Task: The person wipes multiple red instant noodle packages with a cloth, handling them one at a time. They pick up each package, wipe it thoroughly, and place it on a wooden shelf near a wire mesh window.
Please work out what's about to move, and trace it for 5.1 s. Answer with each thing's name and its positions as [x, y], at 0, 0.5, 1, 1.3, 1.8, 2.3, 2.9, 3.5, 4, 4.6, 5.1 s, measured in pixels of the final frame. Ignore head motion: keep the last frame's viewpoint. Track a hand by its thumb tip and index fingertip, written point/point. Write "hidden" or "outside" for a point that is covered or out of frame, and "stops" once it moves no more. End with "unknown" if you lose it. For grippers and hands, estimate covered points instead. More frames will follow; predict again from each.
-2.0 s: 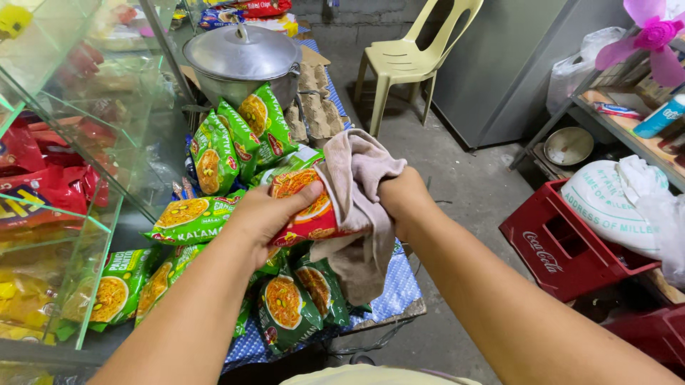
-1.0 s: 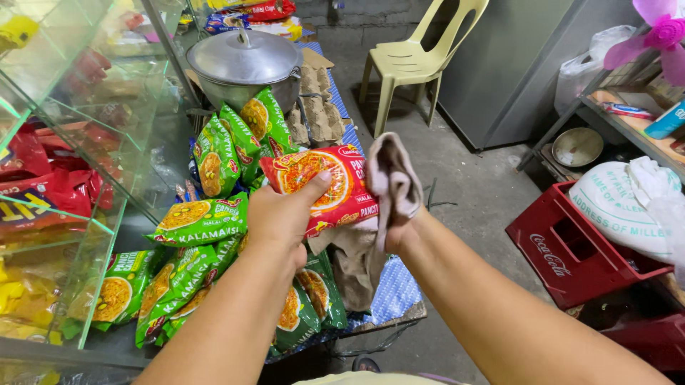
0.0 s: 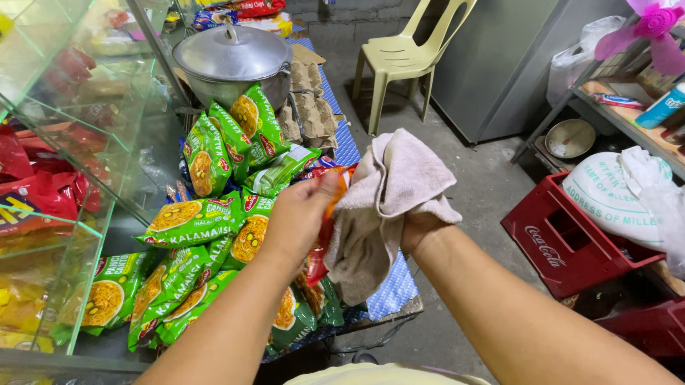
red instant noodle packet: [330, 214] [325, 237] [315, 227] [312, 243] [321, 241] [332, 240] [331, 192] [325, 223] [278, 135] [284, 159] [264, 153]
pale pink cloth: [385, 198] [348, 182] [358, 180] [319, 164] [330, 152] [354, 178] [417, 186] [354, 192] [372, 200] [350, 193] [334, 204]
left hand: [335, 182]/[337, 195] [320, 173]/[330, 165] [296, 178]/[309, 172] [294, 167]/[309, 159] [277, 123]/[347, 125] [350, 149]/[368, 163] [313, 136]/[325, 138] [319, 147]/[321, 148] [200, 100]/[219, 94] [295, 153]/[275, 145] [258, 145]/[240, 140]
right hand: [374, 166]/[376, 169] [344, 159]/[340, 151] [364, 154]/[365, 143] [320, 205]/[312, 190] [320, 152]/[315, 152] [367, 132]/[346, 141] [392, 121]/[379, 134] [348, 144]/[343, 148] [326, 158]/[317, 157] [351, 153]/[342, 153] [319, 179]/[311, 169]

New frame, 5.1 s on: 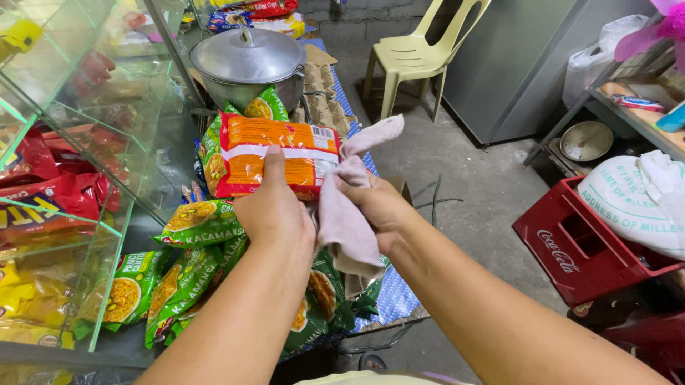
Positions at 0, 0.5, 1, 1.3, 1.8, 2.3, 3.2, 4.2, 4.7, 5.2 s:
red instant noodle packet: [280, 157] [313, 169] [292, 130] [314, 131] [318, 131] [329, 155] [337, 205] [338, 201] [350, 209] [360, 220]
pale pink cloth: [348, 209] [368, 217] [350, 199] [360, 201] [356, 195] [370, 195] [349, 195] [378, 222] [398, 207] [382, 180]
left hand: [275, 149]/[257, 144] [278, 141]/[317, 163] [310, 136]/[292, 123] [335, 145]/[317, 130] [336, 148]/[315, 138] [348, 155]/[270, 168] [337, 154]/[364, 154] [353, 182]/[341, 187] [345, 198]/[344, 192] [359, 209]/[356, 202]
right hand: [333, 183]/[325, 173] [360, 165]/[350, 162] [376, 144]/[343, 152] [367, 140]/[352, 136] [360, 135]/[346, 135] [367, 143]/[366, 144] [353, 147]/[346, 137] [373, 174]/[366, 188] [389, 169]/[375, 174] [383, 153]/[370, 156]

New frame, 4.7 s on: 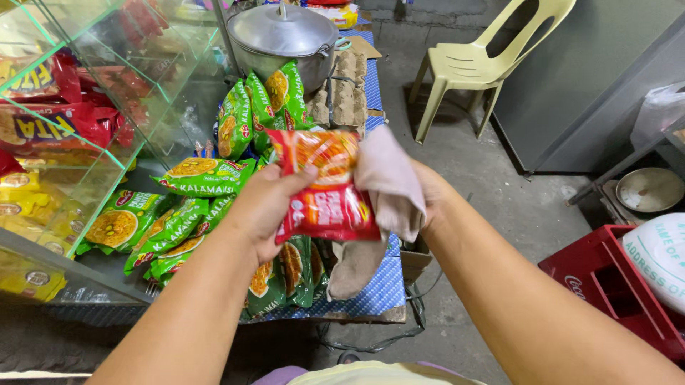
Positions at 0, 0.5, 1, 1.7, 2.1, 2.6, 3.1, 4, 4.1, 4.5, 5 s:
red instant noodle packet: [324, 184] [335, 197] [223, 146] [371, 227] outside hidden hidden hidden hidden hidden hidden
pale pink cloth: [383, 198] [377, 169] [313, 134] [250, 185] [250, 185] hidden hidden hidden hidden hidden hidden
left hand: [314, 168]/[319, 164] [321, 179]/[326, 175] [187, 138]/[212, 131] [356, 163]/[363, 176] outside unknown
right hand: [376, 154]/[363, 157] [379, 139]/[367, 141] [308, 106]/[295, 116] [365, 227]/[371, 207] outside unknown

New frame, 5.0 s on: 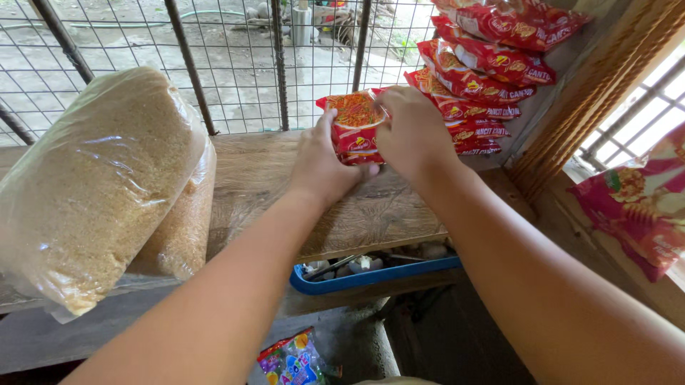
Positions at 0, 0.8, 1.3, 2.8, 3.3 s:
clear bags of brown sugar: [105, 190] [128, 186] [118, 187] hidden hidden
left hand: [373, 171]/[327, 110] [112, 116]/[44, 75] [31, 138]/[105, 174] unknown
right hand: [373, 127]/[374, 101] [213, 139]/[232, 123] [141, 152]/[177, 132] unknown

